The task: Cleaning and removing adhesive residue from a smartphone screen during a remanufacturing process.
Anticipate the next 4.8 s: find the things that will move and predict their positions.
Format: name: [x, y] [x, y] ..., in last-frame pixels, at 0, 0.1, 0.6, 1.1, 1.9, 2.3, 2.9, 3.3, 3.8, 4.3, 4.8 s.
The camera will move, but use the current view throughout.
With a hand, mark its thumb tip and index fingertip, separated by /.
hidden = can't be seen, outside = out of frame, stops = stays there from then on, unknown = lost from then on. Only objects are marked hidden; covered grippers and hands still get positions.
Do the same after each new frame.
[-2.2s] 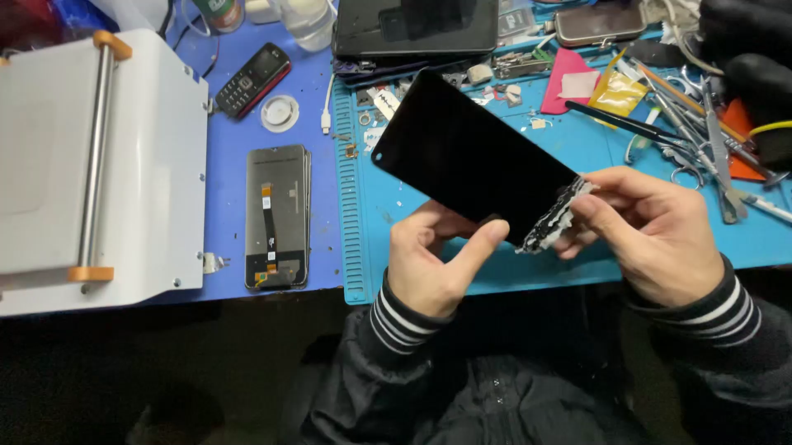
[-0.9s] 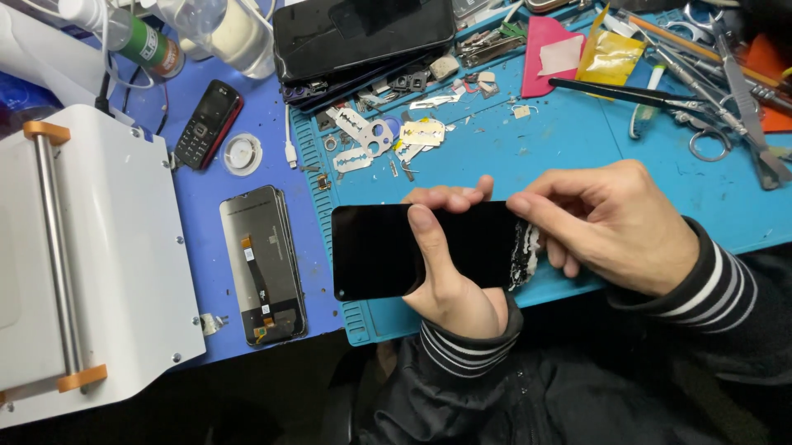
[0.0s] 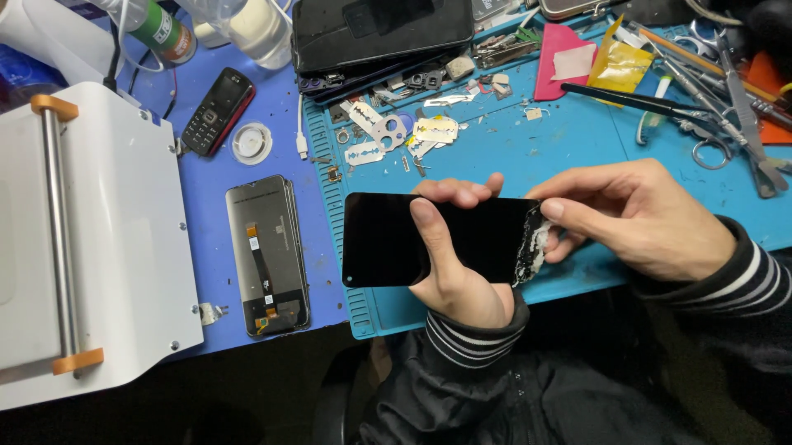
left hand: [416, 208]/[453, 199] [419, 211]/[459, 201] [410, 208]/[446, 199] [411, 205]/[446, 193] [430, 206]/[453, 198] [425, 202]/[447, 197] [427, 201]/[445, 195] [421, 203]/[438, 193] [418, 205]/[435, 194] [425, 203]/[445, 195] [424, 209]/[448, 202]
right hand: [546, 211]/[522, 205] [544, 196]/[530, 217] [547, 212]/[520, 205] [547, 206]/[518, 202] [528, 199]/[525, 212] [546, 200]/[527, 204] [549, 198]/[528, 201] [533, 217]/[511, 208] [535, 215]/[509, 204] [519, 213]/[516, 215] [517, 219]/[515, 211]

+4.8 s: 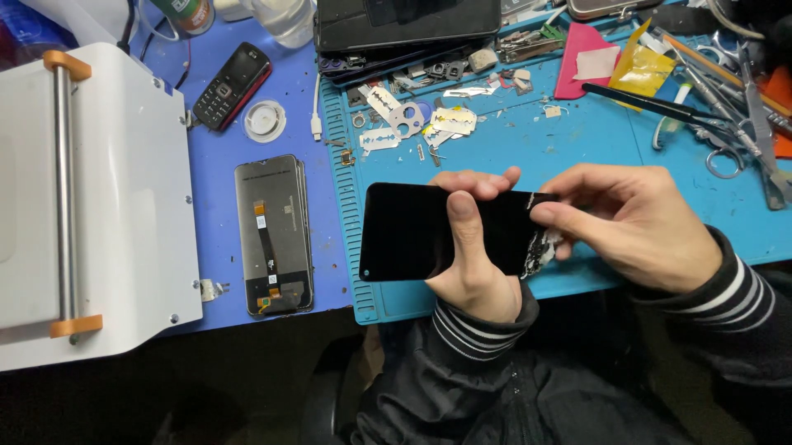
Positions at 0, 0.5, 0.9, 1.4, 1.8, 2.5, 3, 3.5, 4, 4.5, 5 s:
black smartphone screen with punch-hole: [457, 232] [457, 235] [453, 232] [452, 231] [461, 242] [458, 238] [455, 235] [444, 231] [427, 235] stops
whitish strip of adhesive residue: [548, 246] [546, 252] [558, 232] [556, 246] [557, 248] [551, 246] [549, 243] [548, 232] [528, 222] stops
left hand: [454, 194]/[477, 189] [456, 197]/[474, 189] [441, 193]/[464, 187] [435, 194]/[451, 185] [482, 204]/[495, 196] [471, 208]/[496, 188] [458, 207]/[478, 190] [439, 202]/[457, 189] [410, 209]/[437, 190] [412, 206]/[436, 186] [417, 204]/[443, 186]
right hand: [536, 215]/[534, 208] [530, 222]/[533, 215] [574, 206]/[540, 190] [561, 214]/[541, 203] [521, 198]/[538, 217] [514, 195]/[527, 213] [519, 195]/[523, 206] [595, 174]/[543, 187] [561, 190]/[545, 179] [605, 175]/[576, 178] [608, 168]/[582, 166]

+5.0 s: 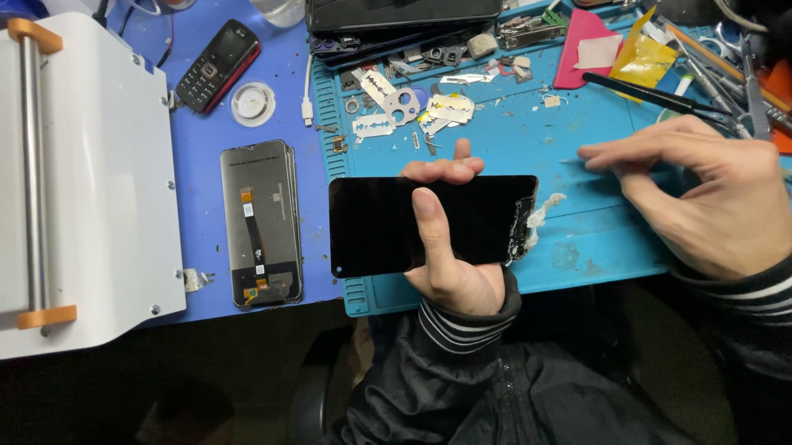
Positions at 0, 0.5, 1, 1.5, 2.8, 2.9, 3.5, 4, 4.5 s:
black smartphone screen with punch-hole: [433, 224] [438, 222] [438, 222] [437, 220] [436, 241] [438, 243] [413, 233] [418, 231] [430, 237]
whitish strip of adhesive residue: [538, 216] [543, 219] [544, 220] [543, 219] [563, 240] [545, 245] [561, 196] [576, 149] [576, 149]
left hand: [419, 195]/[448, 175] [426, 194]/[458, 173] [429, 192]/[464, 173] [425, 192]/[462, 169] [427, 208]/[452, 199] [438, 205]/[452, 196] [403, 201]/[425, 183] [414, 196]/[433, 180] [430, 197]/[441, 187]
right hand: [619, 160]/[592, 157] [589, 169]/[568, 166] [608, 180]/[589, 184] [642, 118]/[624, 131] [563, 202]/[520, 205] [521, 196]/[533, 219] [570, 203]/[549, 194] [647, 111]/[632, 113] [516, 195]/[523, 214]

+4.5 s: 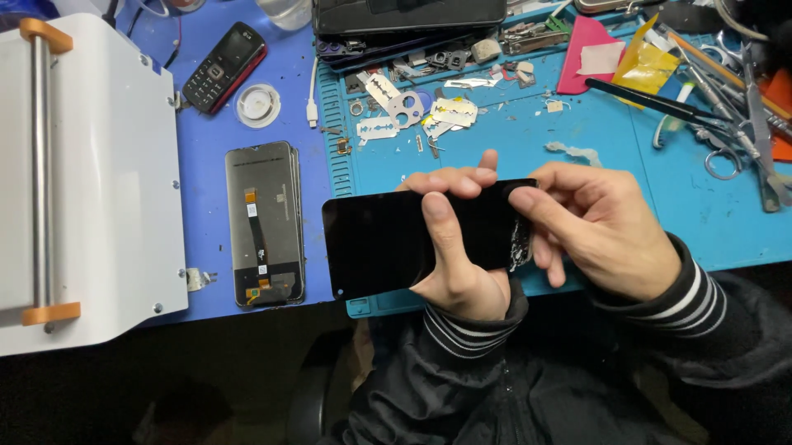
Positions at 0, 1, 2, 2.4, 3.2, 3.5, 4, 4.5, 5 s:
left hand: [432, 198]/[442, 188] [422, 212]/[435, 194] [446, 187]/[467, 179] [442, 191]/[460, 182] [446, 194]/[459, 188] [434, 195]/[449, 191] [435, 194]/[450, 189] [433, 197]/[442, 189] [423, 194]/[436, 186]
right hand: [516, 197]/[522, 216] [522, 195]/[523, 229] [535, 196]/[536, 217] [518, 204]/[531, 221] [543, 196]/[543, 225] [521, 217]/[523, 234] [520, 216]/[512, 221] [518, 212]/[504, 202] [512, 211]/[510, 203]

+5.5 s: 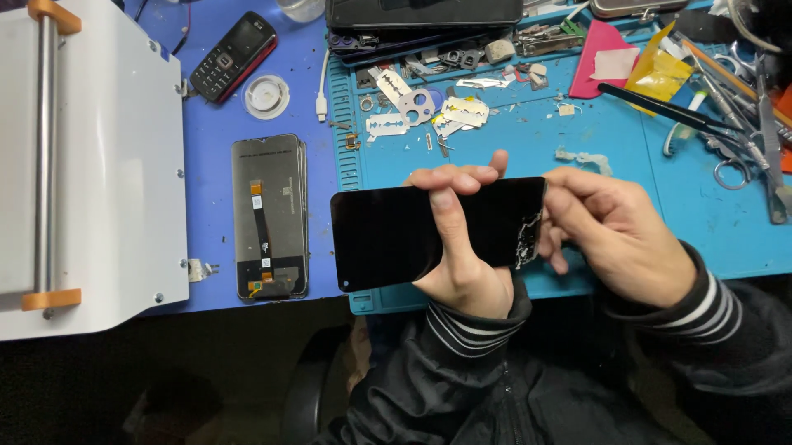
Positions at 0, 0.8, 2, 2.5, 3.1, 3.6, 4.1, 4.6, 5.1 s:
black smartphone screen with punch-hole: [438, 234] [437, 239] [437, 241] [446, 224] [466, 195] [471, 186] stops
left hand: [444, 190]/[451, 184] [436, 195]/[446, 186] [436, 198]/[447, 189] [464, 198]/[462, 155] [524, 174]/[503, 153] [538, 173]/[508, 146] [538, 173]/[513, 149] [536, 172]/[522, 150] [533, 173]/[513, 150]
right hand: [548, 196]/[527, 210] [526, 227]/[512, 212] [524, 242]/[504, 208] [545, 191]/[532, 176] [574, 173]/[571, 161] [573, 165]/[577, 165] [570, 161]/[577, 165] [571, 155]/[574, 171] [596, 169]/[571, 155]

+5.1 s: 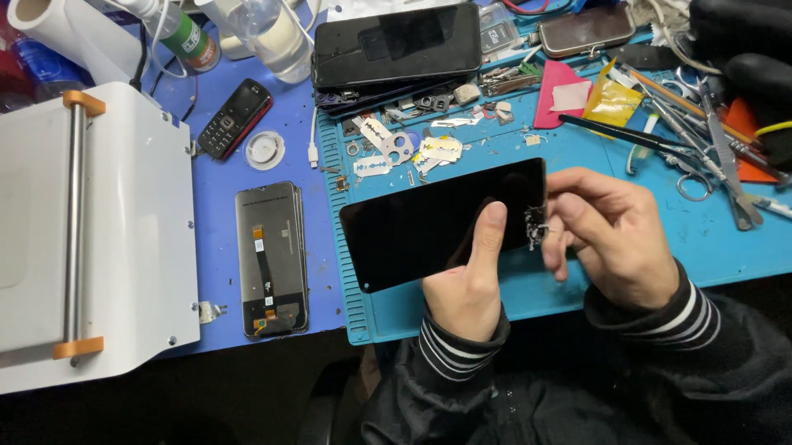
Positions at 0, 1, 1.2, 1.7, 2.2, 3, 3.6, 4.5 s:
left hand: [497, 211]/[481, 192] [489, 208]/[472, 189] [496, 212]/[481, 194] [494, 210]/[479, 191] [486, 207]/[474, 189] [486, 203]/[473, 187] [482, 205]/[465, 186] [481, 206]/[466, 191]
right hand: [557, 201]/[536, 190] [531, 219]/[525, 186] [522, 204]/[526, 191] [533, 196]/[526, 188] [534, 217]/[519, 178] [522, 214]/[514, 185] [524, 224]/[518, 178] [523, 210]/[512, 183]

